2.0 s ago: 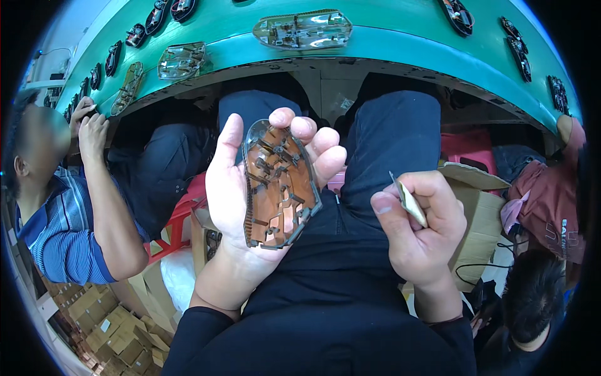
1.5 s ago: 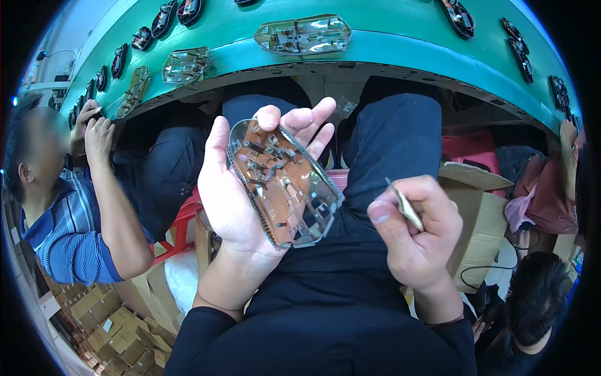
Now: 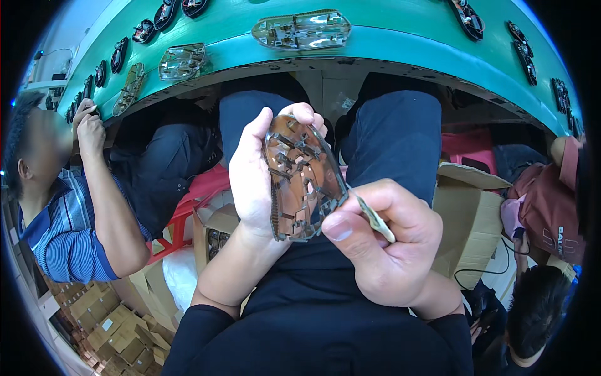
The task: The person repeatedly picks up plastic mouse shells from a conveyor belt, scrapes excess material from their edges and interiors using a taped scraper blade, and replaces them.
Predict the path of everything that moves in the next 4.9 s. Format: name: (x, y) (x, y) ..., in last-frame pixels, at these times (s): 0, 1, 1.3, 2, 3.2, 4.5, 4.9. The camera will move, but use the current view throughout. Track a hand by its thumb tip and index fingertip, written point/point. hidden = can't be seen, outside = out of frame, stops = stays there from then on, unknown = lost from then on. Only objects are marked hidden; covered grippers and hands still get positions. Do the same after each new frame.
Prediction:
taped scraper blade: (373, 218) (328, 245) (323, 246) (303, 235) (293, 244) (279, 220) (285, 219)
smoky translucent mouse shell: (302, 179) (263, 237) (265, 235) (252, 215) (237, 226) (230, 208) (230, 203)
left hand: (268, 110)/(299, 120) (147, 273)/(228, 211) (152, 275)/(231, 220) (143, 233)/(210, 194) (134, 248)/(190, 205) (136, 201)/(185, 174) (138, 187)/(194, 163)
right hand: (326, 225)/(339, 222) (328, 268)/(342, 235) (322, 268)/(335, 237) (307, 253)/(323, 244) (295, 262)/(312, 251) (288, 246)/(300, 230) (298, 247)/(303, 228)

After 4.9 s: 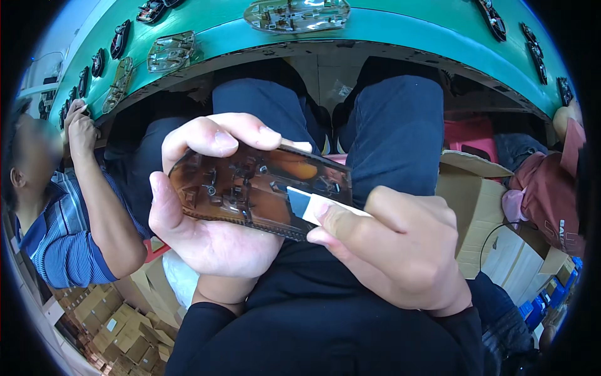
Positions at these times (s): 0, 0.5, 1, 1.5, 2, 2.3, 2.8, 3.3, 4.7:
taped scraper blade: (315, 208) (465, 195) (439, 223) (367, 220) (372, 218) (368, 209) (379, 182) (363, 205) (360, 193)
smoky translucent mouse shell: (261, 190) (259, 227) (291, 208) (306, 190) (307, 190) (303, 186) (305, 176) (293, 176) (306, 166)
left hand: (144, 175)/(217, 143) (145, 164)/(233, 161) (190, 132)/(266, 138) (271, 119)/(306, 125) (266, 115)/(305, 127) (260, 115)/(304, 122) (314, 193)/(309, 111) (314, 186)/(305, 124) (321, 170)/(319, 144)
right hand: (328, 238)/(336, 217) (437, 204)/(438, 179) (386, 231)/(392, 203) (315, 246)/(349, 194) (334, 231)/(354, 192) (338, 223)/(352, 191) (366, 190)/(369, 176) (353, 204)/(358, 190) (354, 199)/(360, 188)

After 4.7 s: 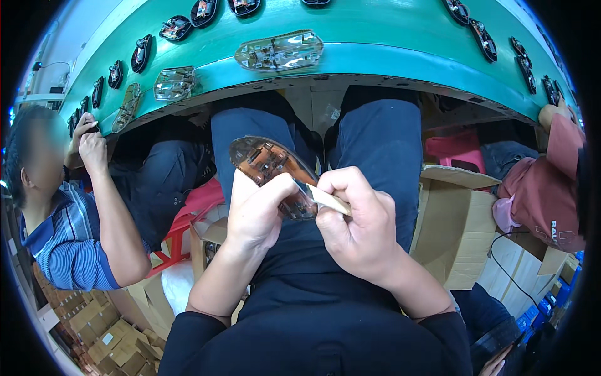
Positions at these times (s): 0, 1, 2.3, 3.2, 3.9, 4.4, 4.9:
taped scraper blade: (324, 197) (363, 195) (367, 223) (340, 229) (317, 246) (403, 221) (448, 213)
smoky translucent mouse shell: (277, 177) (281, 198) (289, 205) (263, 191) (296, 199) (382, 193) hidden
left hand: (290, 180)/(288, 158) (262, 177)/(257, 119) (236, 151)/(301, 148) (186, 163)/(245, 139) (228, 163)/(279, 144) (352, 142)/(366, 150) (331, 99)/(330, 86)
right hand: (320, 204)/(322, 192) (333, 219)/(336, 207) (333, 240)/(337, 222) (320, 229)/(306, 198) (321, 250)/(307, 211) (385, 231)/(391, 214) (453, 217)/(451, 219)

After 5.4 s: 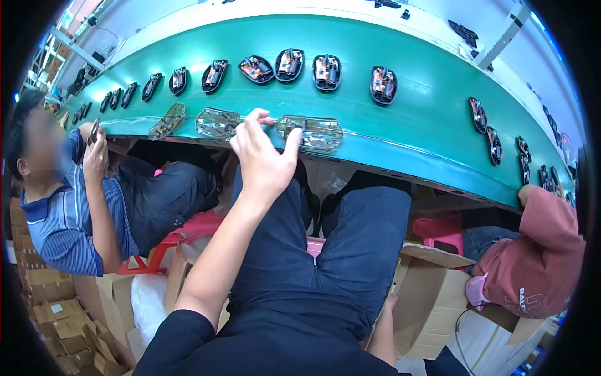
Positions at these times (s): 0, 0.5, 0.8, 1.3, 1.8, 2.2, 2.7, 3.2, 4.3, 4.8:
taped scraper blade: (410, 271) (410, 246) (361, 220) (324, 244) (329, 238) (324, 232) (323, 233) (301, 284) (291, 282) (290, 281)
smoky translucent mouse shell: (310, 133) (316, 173) (298, 217) (281, 233) (279, 227) (289, 238) (294, 237) (281, 240) (262, 246) (265, 249)
left hand: (295, 133)/(265, 112) (305, 159)/(298, 134) (278, 197)/(275, 166) (263, 205)/(277, 184) (242, 180)/(269, 175) (248, 204)/(281, 194) (259, 196)/(290, 191) (233, 233)/(268, 203) (210, 265)/(241, 220) (224, 272)/(249, 222)
right hand: (390, 286)/(384, 287) (410, 244)/(399, 245) (340, 225)/(341, 202) (294, 253)/(300, 229) (305, 245)/(314, 229) (289, 238)/(313, 227) (298, 241)/(318, 225) (280, 281)/(286, 243) (268, 276)/(273, 246) (274, 275)/(277, 247)

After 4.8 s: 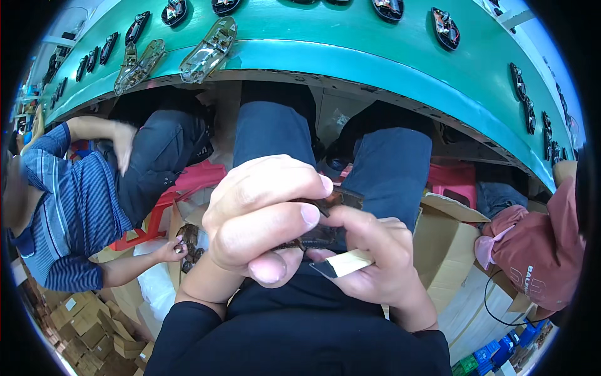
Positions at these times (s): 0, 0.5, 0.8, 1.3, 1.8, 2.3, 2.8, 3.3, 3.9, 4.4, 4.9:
taped scraper blade: (342, 264) (423, 249) (422, 233) (415, 231) (445, 215) (420, 252) (423, 249) (426, 246) (438, 179) (411, 185) (416, 202)
smoky translucent mouse shell: (305, 222) (292, 185) (290, 183) (289, 188) (396, 203) hidden hidden hidden hidden hidden hidden
smoky translucent mouse shell: (208, 50) (208, 50) (208, 50) (208, 50) (208, 50) (217, 51) (270, 87) (324, 156) (324, 223) (305, 245) (310, 260)
left hand: (272, 301)/(302, 202) (234, 111)/(276, 114) (252, 111)/(287, 119) (256, 111)/(293, 122) (345, 162)/(331, 115) (235, 67)/(208, 46) (254, 107)/(258, 98) (290, 156)/(304, 175) (310, 209)/(308, 208) (313, 232)/(309, 215) (322, 252)/(309, 233)
right hand: (316, 255)/(323, 219) (360, 247)/(399, 224) (372, 231)/(397, 222) (365, 233)/(389, 223) (418, 206)/(432, 213) (412, 251)/(412, 252) (390, 244)/(387, 249) (419, 239)/(414, 244) (412, 180)/(401, 192) (342, 203)/(382, 215) (341, 223)/(385, 227)

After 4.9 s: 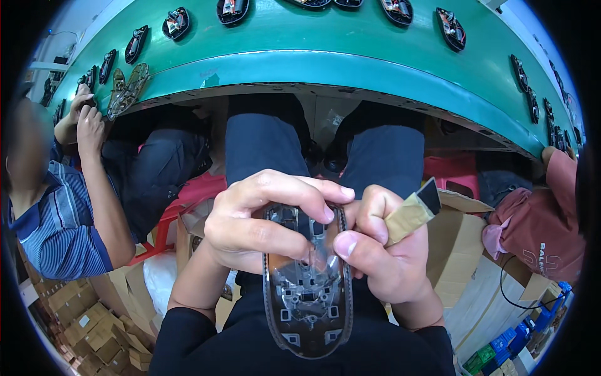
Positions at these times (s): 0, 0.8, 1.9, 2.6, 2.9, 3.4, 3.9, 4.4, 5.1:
taped scraper blade: (412, 213) (419, 216) (404, 214) (425, 204) hidden hidden hidden (418, 211) (429, 204)
smoky translucent mouse shell: (306, 279) (303, 283) (302, 277) (395, 230) hidden hidden hidden hidden hidden
smoky translucent mouse shell: (131, 90) (131, 90) (131, 90) (131, 90) (131, 90) (147, 94) (225, 140) (303, 222) (312, 235)
smoky translucent mouse shell: (117, 91) (117, 91) (117, 91) (117, 91) (117, 91) (125, 88) (190, 88) (280, 137) (296, 138)
left hand: (319, 268)/(305, 251) (322, 271)/(301, 247) (316, 267)/(297, 248) (331, 220)/(348, 203) (146, 105)/(126, 101) (140, 114)/(139, 101) (209, 145)/(201, 134) (279, 222)/(289, 211) (289, 228)/(293, 225)
right hand: (336, 240)/(381, 240) (338, 245)/(385, 244) (331, 236)/(373, 239) (397, 213)/(410, 218) (444, 235)/(445, 231) (405, 248)/(406, 253) (450, 221)/(446, 232) (343, 235)/(389, 226) (340, 233)/(390, 220)

